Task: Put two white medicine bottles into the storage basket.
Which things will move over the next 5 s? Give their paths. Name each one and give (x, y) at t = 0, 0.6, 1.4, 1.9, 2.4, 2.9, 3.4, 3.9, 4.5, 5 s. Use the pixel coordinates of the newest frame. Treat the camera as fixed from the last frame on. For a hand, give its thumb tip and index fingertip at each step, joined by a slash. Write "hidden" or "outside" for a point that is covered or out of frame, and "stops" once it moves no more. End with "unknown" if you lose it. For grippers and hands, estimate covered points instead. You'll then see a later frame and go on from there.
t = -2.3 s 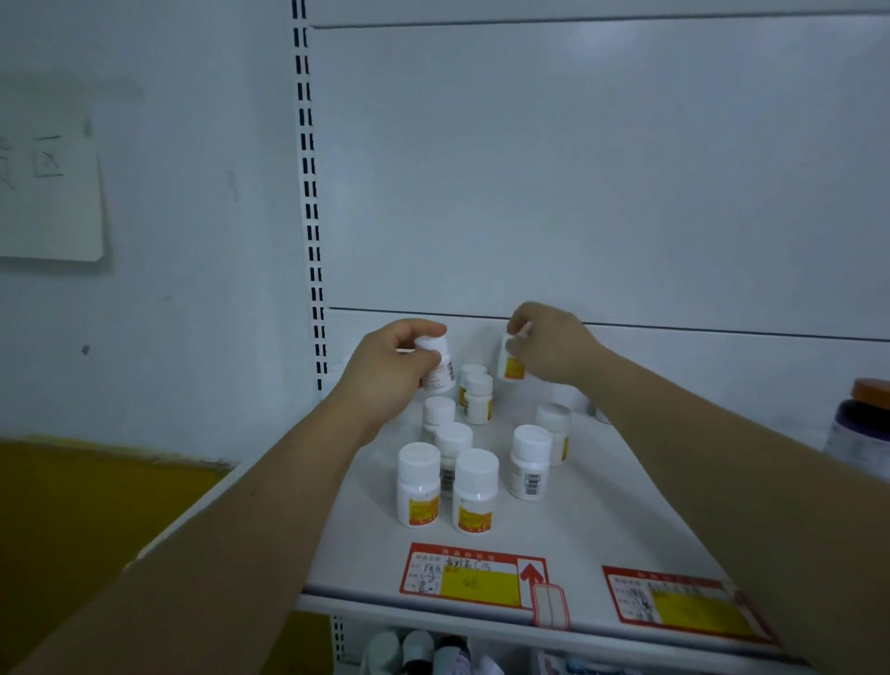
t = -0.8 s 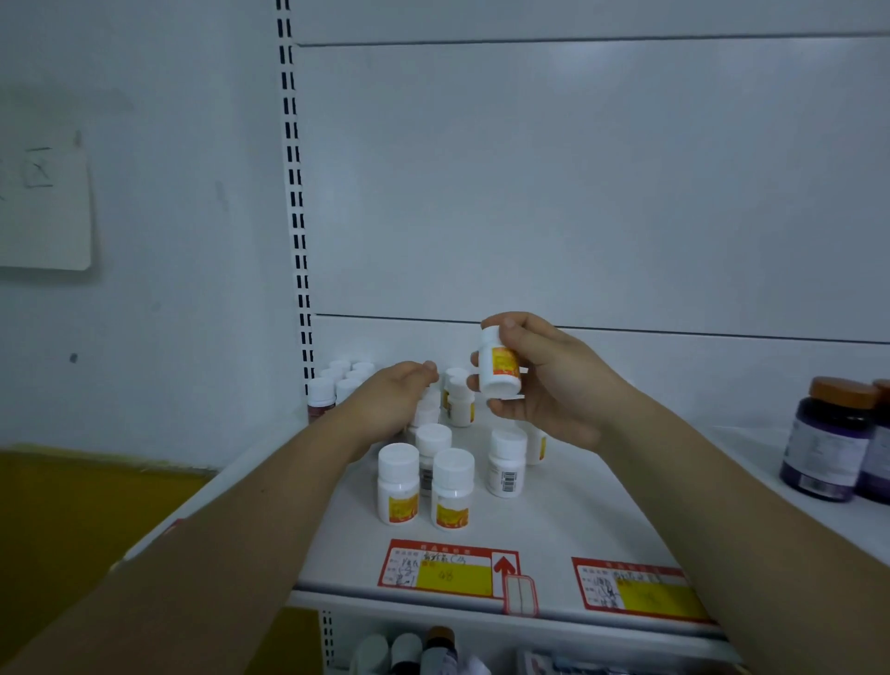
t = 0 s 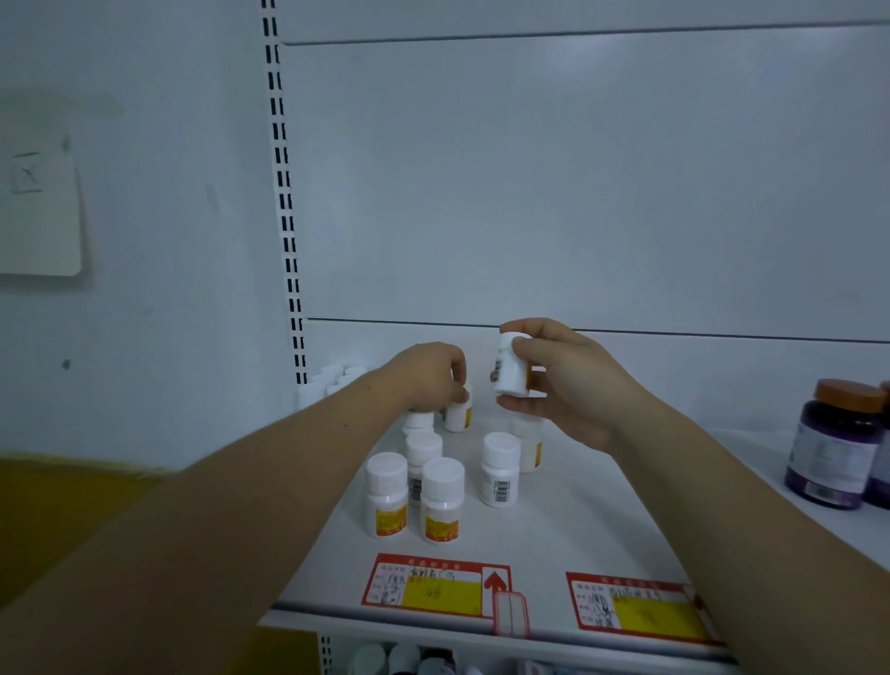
white bottle with yellow label: (387, 494) (387, 494) (387, 494) (387, 494) (387, 494) (387, 494) (387, 494) (390, 486) (378, 409) (402, 415)
white bottle with yellow label: (512, 363) (513, 351) (508, 365) (503, 353) (507, 408) (507, 417) (507, 417) (507, 417) (507, 417) hidden
white bottle with yellow label: (458, 408) (443, 330) (441, 345) (447, 367) (465, 427) stops
white bottle with yellow label: (444, 397) (444, 397) (444, 397) (444, 397) (446, 395) (448, 394) (449, 393) (448, 384) (475, 345) (476, 389)
left hand: (467, 393)/(460, 382) (427, 321)/(440, 297) (433, 332)/(441, 310) (440, 359)/(447, 332) (466, 415)/(494, 402) (460, 399)/(487, 385) (427, 389)/(421, 366) (421, 490)/(402, 438) (375, 385)/(393, 350) (377, 400)/(411, 358)
right hand: (508, 345)/(494, 334) (509, 328)/(499, 316) (502, 338)/(494, 331) (514, 334)/(507, 323) (512, 396)/(504, 386) (509, 384)/(503, 384) (442, 381)/(446, 365) (439, 379)/(442, 368) (478, 320)/(459, 313) (489, 379)/(460, 342)

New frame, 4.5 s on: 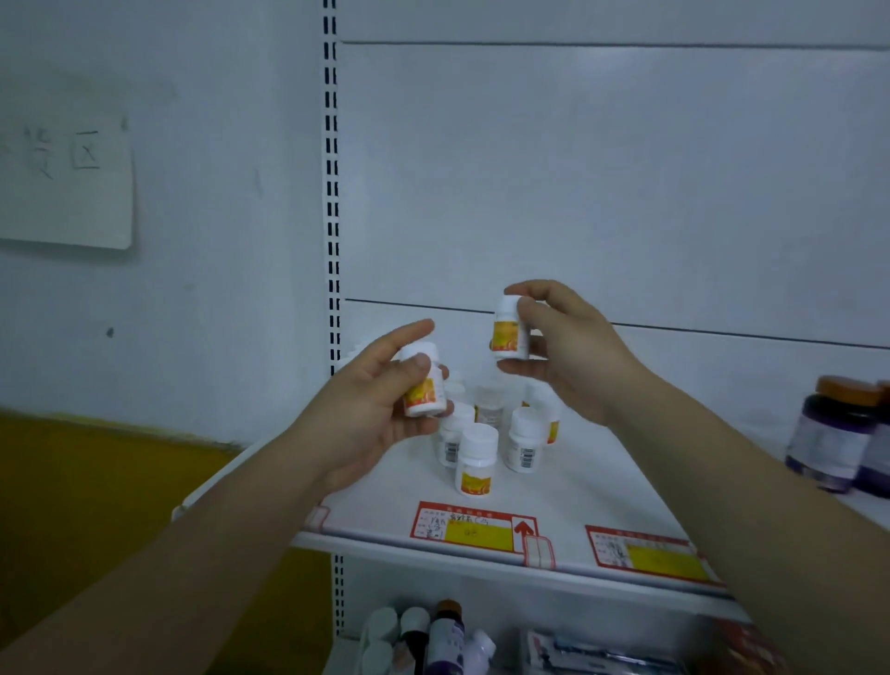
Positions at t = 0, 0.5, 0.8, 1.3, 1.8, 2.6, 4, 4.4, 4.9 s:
white bottle with yellow label: (421, 379) (443, 384) (441, 382) (432, 395) (425, 400) (406, 428) outside stops
white bottle with yellow label: (476, 461) (476, 461) (476, 461) (476, 461) (476, 461) (484, 434) (424, 650) (415, 665) (413, 668)
white bottle with yellow label: (510, 327) (513, 366) (512, 383) (525, 380) (563, 429) hidden (571, 422) stops
left hand: (424, 356)/(441, 325) (425, 369)/(458, 333) (431, 365)/(455, 340) (427, 389)/(452, 358) (421, 395)/(444, 361) (395, 426)/(419, 381) outside outside outside/(366, 674)
right hand: (515, 304)/(499, 297) (526, 355)/(503, 321) (518, 374)/(505, 333) (535, 366)/(518, 348) (569, 421)/(560, 398) (487, 385)/(464, 387) (418, 640)/(420, 615) (409, 656)/(419, 634) (412, 650)/(423, 636)

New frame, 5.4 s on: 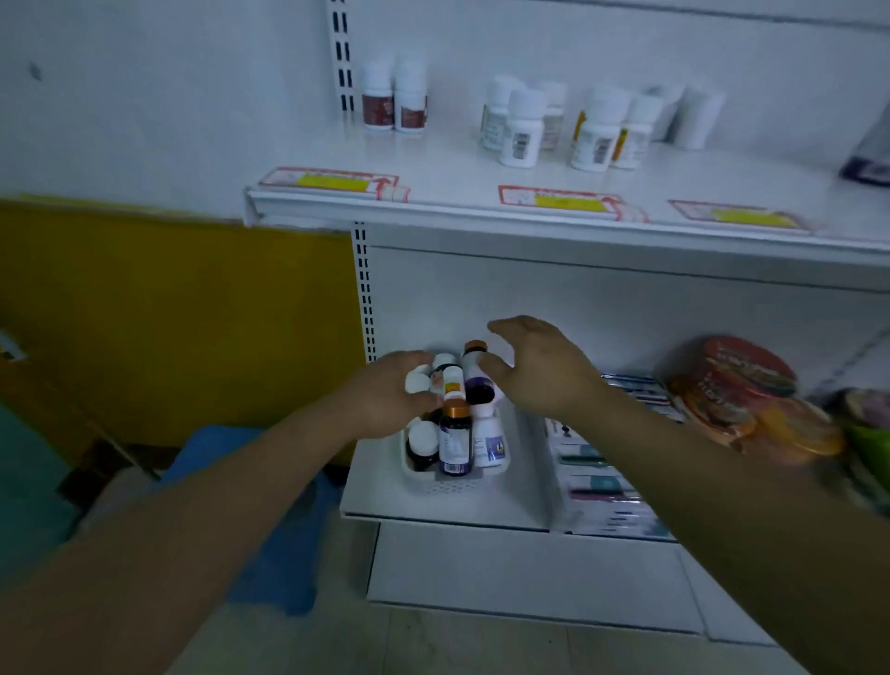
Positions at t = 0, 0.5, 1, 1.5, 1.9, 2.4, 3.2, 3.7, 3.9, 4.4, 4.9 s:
white bottle with yellow label: (599, 129) (599, 129) (599, 129) (547, 111) (538, 121) (533, 119) (539, 109) (540, 107) (540, 107) hidden hidden
white bottle with yellow label: (523, 128) (523, 128) (523, 128) (521, 116) (518, 104) (507, 109) (506, 110) (508, 105) (508, 105) hidden hidden
white bottle with maroon label: (378, 96) (378, 96) (378, 96) (378, 96) (378, 96) (378, 96) (378, 96) (378, 96) (378, 96) (380, 98) (385, 60)
white bottle with maroon label: (410, 97) (410, 97) (410, 97) (410, 97) (410, 97) (410, 97) (410, 97) (410, 97) (410, 97) (412, 103) (431, 79)
left hand: (445, 390)/(439, 350) (532, 302)/(548, 200) (534, 152)/(506, 38) (531, 145)/(508, 56) (532, 122)/(538, 98) (521, 131)/(509, 86) (514, 139)/(505, 82) (517, 104)/(502, 21) (463, 63)/outside (382, 115)/(384, 70) (376, 37)/(382, 19)
right hand: (481, 352)/(492, 321) (601, 131)/(628, 58) (583, 148)/(635, 53) (535, 135)/(547, 50) (552, 122)/(569, 80) (566, 113)/(572, 79) (539, 128)/(554, 94) (548, 67)/(576, 8) (533, 23)/outside (437, 84)/(424, 67) (434, 23)/(438, 9)

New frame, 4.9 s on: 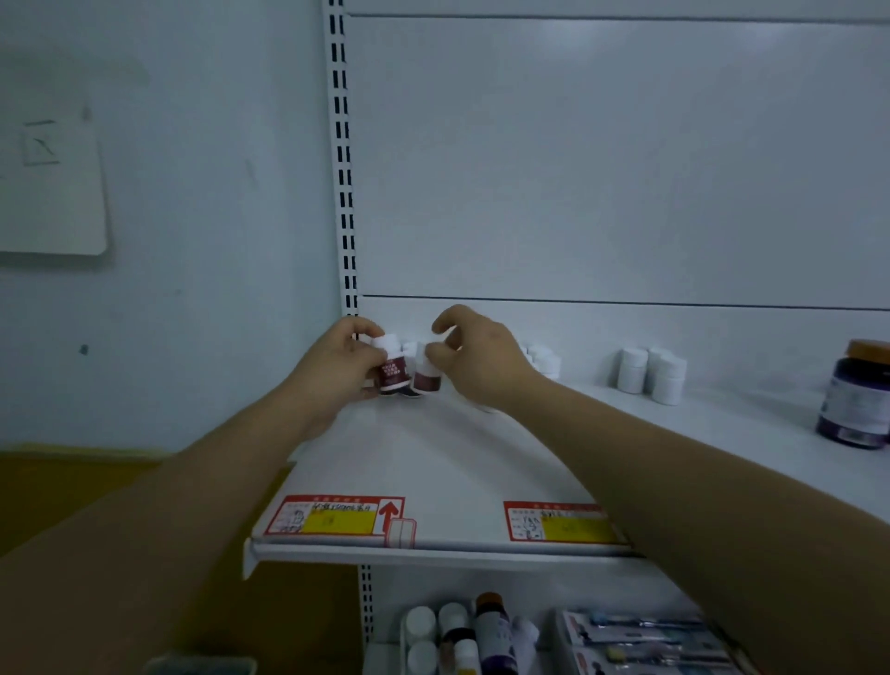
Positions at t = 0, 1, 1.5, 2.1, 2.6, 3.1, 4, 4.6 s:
white bottle with maroon label: (389, 363) (424, 345) (376, 413) (378, 425) stops
white bottle with maroon label: (428, 367) (489, 348) (455, 407) (446, 447) stops
white bottle with maroon label: hidden hidden (388, 372) (388, 372) (387, 370) (374, 325) (390, 316) (395, 324)
white bottle with maroon label: hidden hidden (417, 373) (417, 373) (412, 371) (426, 331) (470, 326) (469, 330)
left hand: (382, 351)/(388, 339) (419, 325)/(442, 305) (385, 403)/(396, 373) (392, 376)/(396, 345) (392, 365)/(389, 351) (364, 311)/(382, 292) (386, 300)/(403, 275) (390, 297)/(408, 288)
right hand: (431, 341)/(433, 326) (484, 312)/(471, 316) (449, 385)/(434, 371) (429, 377)/(422, 356) (407, 358)/(414, 348) (435, 306)/(420, 299) (455, 303)/(448, 291) (461, 297)/(442, 297)

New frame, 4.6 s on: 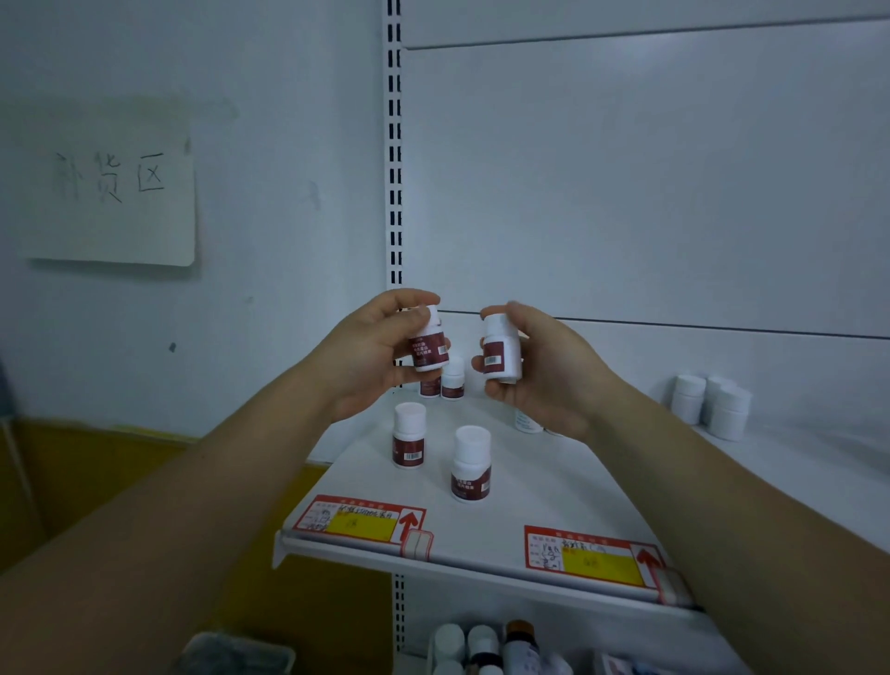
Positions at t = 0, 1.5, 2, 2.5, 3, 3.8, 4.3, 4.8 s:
white bottle with maroon label: (428, 338) (414, 399) (416, 399) (416, 399) (416, 399) hidden hidden hidden
white bottle with maroon label: (501, 348) (469, 420) stops
white bottle with maroon label: (430, 384) (430, 384) (429, 376) (418, 325) (419, 323) (415, 391) (416, 440) hidden
white bottle with maroon label: (453, 379) (453, 379) (452, 378) (463, 324) (497, 334) (514, 379) (505, 406) (537, 407)
left hand: (425, 312)/(443, 304) (416, 373)/(431, 374) (432, 362)/(440, 353) (414, 305)/(429, 298) (406, 295)/(434, 283) (411, 362)/(432, 341) (424, 427)/(435, 405) (489, 428)/(491, 406)
right hand: (494, 315)/(476, 314) (467, 389)/(451, 382) (455, 360)/(453, 349) (461, 298)/(463, 288) (481, 293)/(476, 303) (500, 347)/(491, 338) (497, 372)/(486, 366) (529, 372)/(516, 363)

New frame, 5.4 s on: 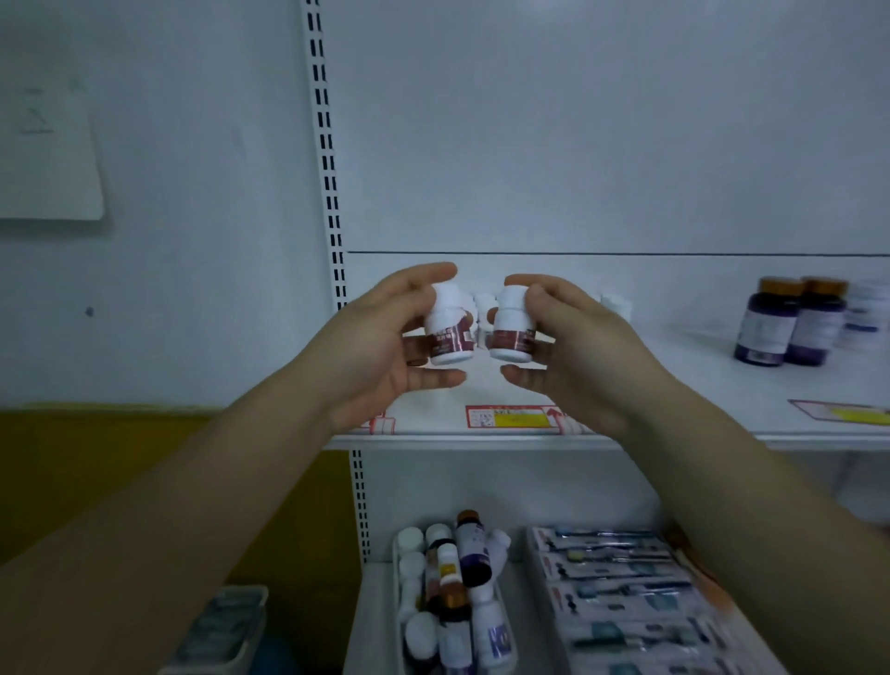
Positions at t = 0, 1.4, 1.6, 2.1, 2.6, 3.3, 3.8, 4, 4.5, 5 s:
white bottle with maroon label: (448, 324) (405, 558) (411, 566) (412, 568) (411, 558) (414, 545) stops
white bottle with maroon label: (513, 324) (470, 536) (467, 544) (463, 550) (460, 548) (460, 547) (462, 546) (464, 546) stops
left hand: (433, 288)/(466, 273) (408, 574)/(400, 531) (417, 574)/(405, 545) (420, 568)/(406, 556) (415, 567)/(404, 546) (415, 551)/(410, 537) (418, 553)/(405, 529) (417, 561)/(401, 533) (457, 606)/(448, 540) (450, 568)/(449, 453)
right hand: (524, 286)/(502, 281) (464, 524)/(460, 514) (462, 531)/(458, 518) (455, 539)/(456, 524) (455, 540)/(458, 520) (453, 541)/(457, 522) (455, 537)/(457, 518) (455, 540)/(457, 522) (469, 546)/(479, 491) (455, 420)/(478, 353)

